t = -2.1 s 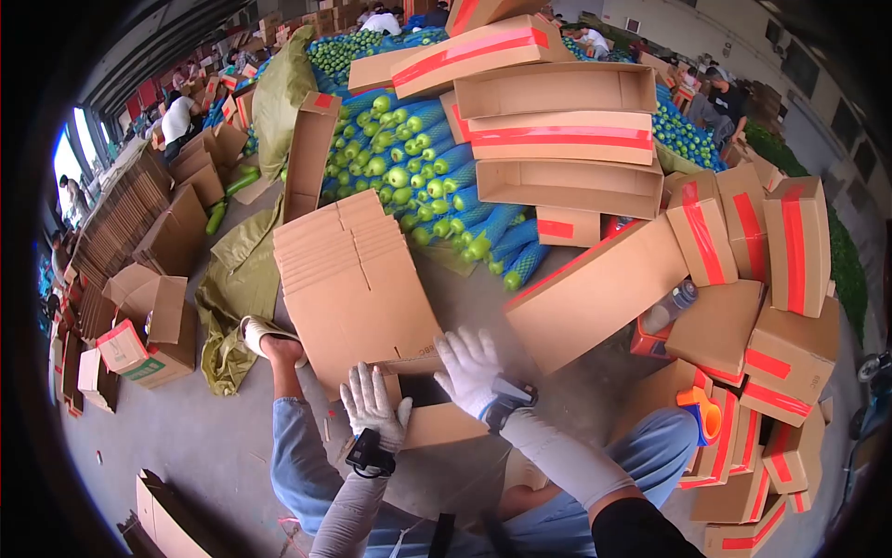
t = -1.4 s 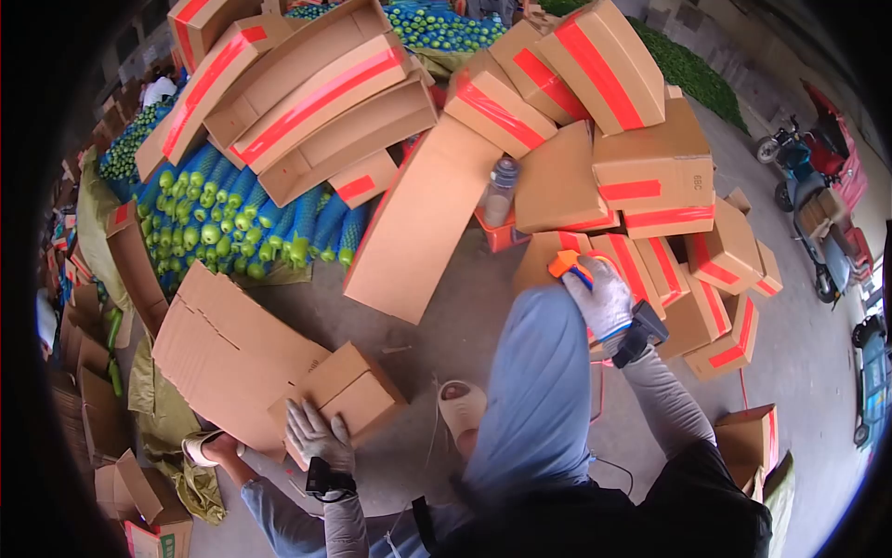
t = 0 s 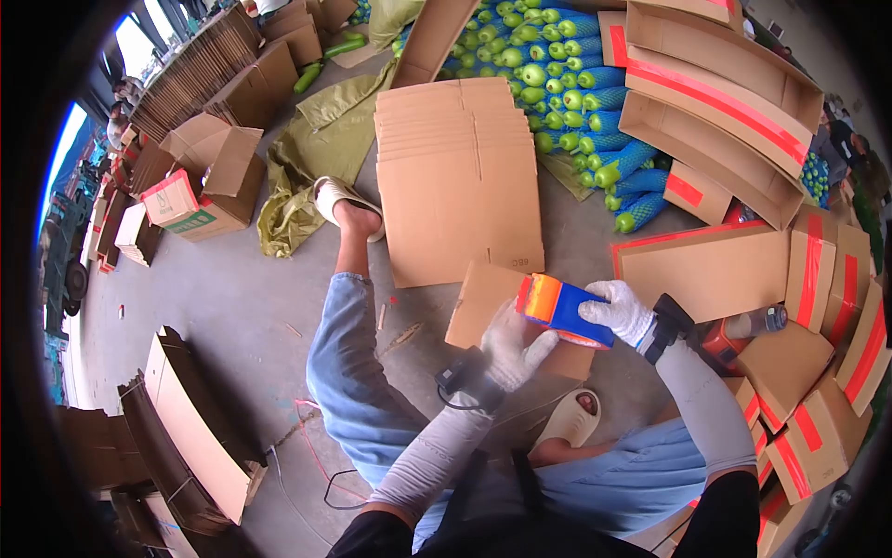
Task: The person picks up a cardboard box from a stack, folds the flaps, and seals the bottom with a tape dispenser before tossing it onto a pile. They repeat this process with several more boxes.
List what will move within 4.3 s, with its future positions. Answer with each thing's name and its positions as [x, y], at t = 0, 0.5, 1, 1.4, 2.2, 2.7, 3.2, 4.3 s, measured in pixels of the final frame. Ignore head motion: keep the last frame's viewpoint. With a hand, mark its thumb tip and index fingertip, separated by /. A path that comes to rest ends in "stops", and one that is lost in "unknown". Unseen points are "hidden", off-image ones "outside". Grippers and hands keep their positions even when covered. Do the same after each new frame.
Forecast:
small cardboard box: [502, 318] [502, 318] [534, 320] [577, 331] [599, 318] [574, 332] [630, 396] hidden
blue and orange tape dispenser: [563, 310] [555, 309] [542, 310] [540, 313] [672, 353] [734, 371] [734, 449] [734, 449]
left hand: [552, 333]/[542, 304] [393, 271]/[407, 269] [445, 297]/[442, 296] [480, 290]/[465, 270] [477, 288]/[467, 273] [483, 286]/[475, 271] [493, 322]/[474, 302] [593, 310]/[589, 277]
right hand: [578, 309]/[575, 308] [563, 311]/[565, 308] [551, 309]/[555, 308] [540, 310]/[562, 308] [595, 339]/[599, 337] [754, 380]/[752, 387] [763, 426]/[776, 422] [798, 518]/[801, 509]

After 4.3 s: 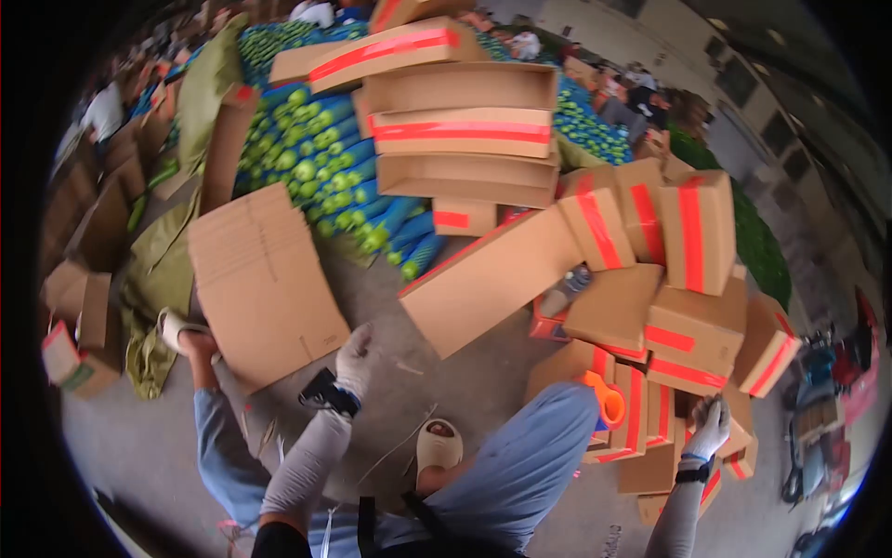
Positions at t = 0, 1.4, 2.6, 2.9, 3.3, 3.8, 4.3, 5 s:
blue and orange tape dispenser: [605, 402] [605, 402] [605, 402] [605, 402] [605, 401] [606, 399] [606, 398] [410, 376]
small cardboard box: [270, 304] [383, 406] [332, 410] [331, 410] [338, 402] [342, 406] [358, 392] [341, 402]
left hand: [380, 351]/[367, 326] [380, 484]/[371, 444] [328, 417]/[315, 410] [300, 449]/[302, 435] [300, 393]/[273, 377] [334, 414]/[307, 377] [335, 382]/[316, 356] [332, 395]/[312, 368]
right hand: [718, 403]/[715, 395] [382, 325]/[383, 321] [356, 416]/[372, 382] [367, 450]/[368, 416] [363, 405]/[357, 384] [362, 424]/[354, 380] [606, 390]/[614, 384] [387, 382]/[380, 372]

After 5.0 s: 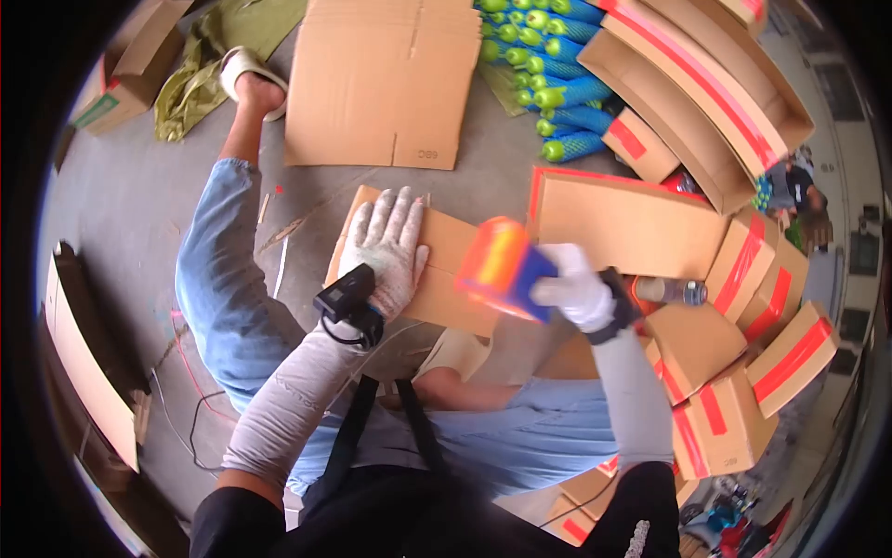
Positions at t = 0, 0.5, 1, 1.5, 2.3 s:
blue and orange tape dispenser: [510, 272] [482, 269] [469, 259] [460, 260] [582, 325]
small cardboard box: [425, 262] [385, 262] [385, 262] [412, 264] [450, 268]
left hand: [420, 248]/[415, 199] [462, 296]/[441, 231] [257, 174]/[278, 171] [331, 231]/[341, 242] [387, 223]/[381, 181]
right hand: [529, 294]/[513, 265] [489, 284]/[484, 272] [466, 276]/[470, 259] [459, 275]/[466, 264] [585, 330]/[601, 327]

